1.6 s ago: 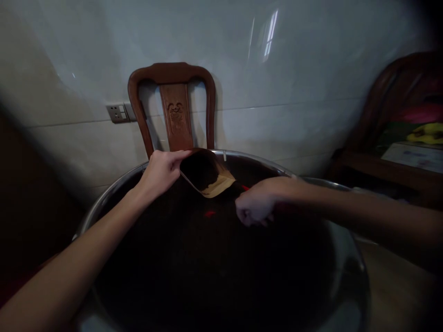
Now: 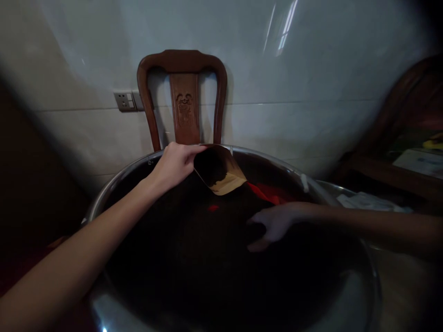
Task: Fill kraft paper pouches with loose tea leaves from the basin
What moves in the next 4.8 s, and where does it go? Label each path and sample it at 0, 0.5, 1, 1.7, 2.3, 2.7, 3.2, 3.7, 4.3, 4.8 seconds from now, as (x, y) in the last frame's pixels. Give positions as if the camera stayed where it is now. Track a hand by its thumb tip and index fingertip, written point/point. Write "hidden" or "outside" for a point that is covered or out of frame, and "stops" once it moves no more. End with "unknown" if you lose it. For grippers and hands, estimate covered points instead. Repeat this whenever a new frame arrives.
red kraft paper pouch: (218, 170) (218, 171) (219, 171) (208, 161) (208, 170) (210, 171) (210, 164) (218, 175) (216, 173) (209, 163)
handful of dark tea leaves: hidden (260, 240) (259, 239) (217, 165) (208, 164) hidden hidden hidden hidden hidden
right hand: (256, 254)/(248, 223) (282, 275)/(251, 230) (280, 268)/(252, 241) (212, 186)/(207, 168) (205, 175)/(197, 161) (206, 167)/(203, 168) (203, 186)/(195, 172) (205, 176)/(191, 166) (199, 169)/(192, 160) (210, 182)/(207, 186)

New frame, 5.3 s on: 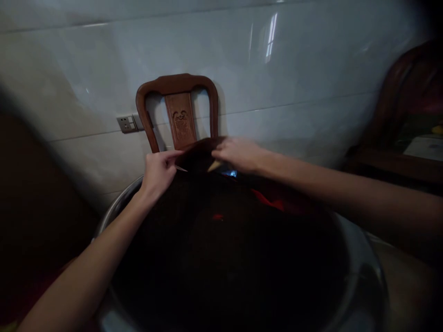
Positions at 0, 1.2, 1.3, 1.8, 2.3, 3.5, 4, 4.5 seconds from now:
red kraft paper pouch: (201, 159) (219, 167) (219, 167) (218, 169) (217, 168) (213, 167) (208, 166) (205, 161)
left hand: (172, 160)/(184, 153) (199, 164)/(199, 148) (198, 164)/(199, 148) (197, 164)/(199, 148) (197, 164)/(200, 149) (196, 163)/(199, 147) (195, 165)/(202, 149) (187, 161)/(193, 145)
right hand: (223, 160)/(216, 162) (214, 239)/(221, 234) (214, 243)/(221, 236) (259, 318)/(221, 264) (262, 318)/(222, 264) unknown

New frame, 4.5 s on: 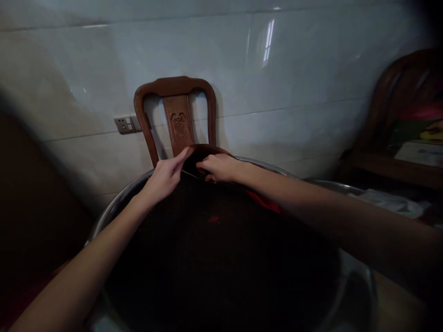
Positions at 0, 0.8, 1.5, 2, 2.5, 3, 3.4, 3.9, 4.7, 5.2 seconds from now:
red kraft paper pouch: (202, 163) (195, 158) (203, 160) (195, 159) (204, 157) (193, 156) (198, 155) (198, 160) (197, 162) (196, 166)
left hand: (184, 163)/(190, 147) (175, 164)/(187, 153) (185, 167)/(189, 155) (169, 158)/(176, 157) (174, 158)/(181, 157) (164, 155)/(169, 153) (172, 158)/(175, 157) (169, 158)/(171, 158) (175, 162)/(174, 161) (182, 168)/(179, 162)
right hand: (208, 180)/(204, 174) (214, 154)/(208, 155) (212, 159)/(211, 159) (217, 161)/(215, 151) (226, 151)/(221, 145) (217, 165)/(216, 164) (221, 153)/(219, 154) (227, 154)/(218, 153) (220, 158)/(216, 161) (217, 163)/(212, 165)

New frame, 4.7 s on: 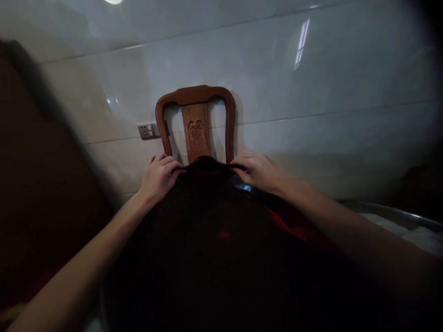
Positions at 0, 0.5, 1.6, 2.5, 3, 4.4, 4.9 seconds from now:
red kraft paper pouch: (208, 172) (206, 175) stops
left hand: (185, 170)/(184, 169) (191, 177)/(189, 170) (194, 179)/(195, 175) (203, 186)/(205, 178) (197, 183)/(201, 182) (196, 178)/(195, 177) (184, 169)/(185, 170)
right hand: (232, 169)/(228, 171) (228, 174)/(224, 176) (222, 180)/(217, 184) (218, 184)/(213, 185) (213, 187)/(210, 186) (216, 184)/(215, 181) (226, 174)/(231, 168)

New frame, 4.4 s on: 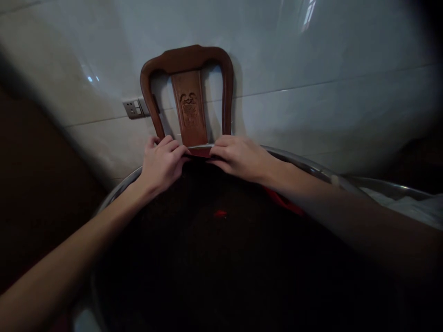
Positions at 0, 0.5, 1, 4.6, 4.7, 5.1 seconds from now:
red kraft paper pouch with gold label: hidden hidden hidden hidden (128, 88) (207, 152)
left hand: (188, 156)/(188, 155) (175, 147)/(176, 148) (173, 144)/(170, 147) unknown
right hand: (210, 161)/(209, 159) (222, 150)/(227, 144) (235, 150)/(220, 142) unknown

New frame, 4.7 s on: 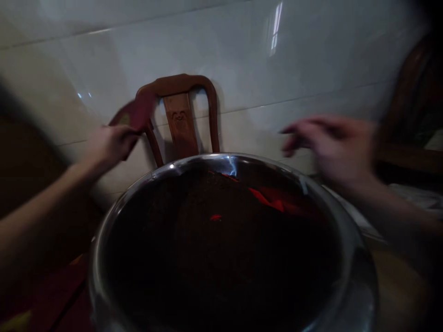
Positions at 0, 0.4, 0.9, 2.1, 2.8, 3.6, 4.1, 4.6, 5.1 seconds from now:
red kraft paper pouch with gold label: (133, 117) (200, 164) (207, 160) (203, 162) (203, 160) (206, 157) (218, 169) (203, 152) (199, 157)
left hand: (150, 144)/(147, 140) (180, 175)/(177, 174) (193, 175)/(193, 174) (191, 181)/(194, 171) (192, 184)/(199, 178) (195, 186)/(203, 165) (211, 202)/(223, 183) (185, 176)/(198, 154) (175, 172)/(186, 147)
right hand: (266, 129)/(258, 133) (208, 170)/(207, 166) (214, 171)/(208, 169) (221, 175)/(206, 176) (218, 176)/(209, 175) (204, 185)/(202, 183) unknown

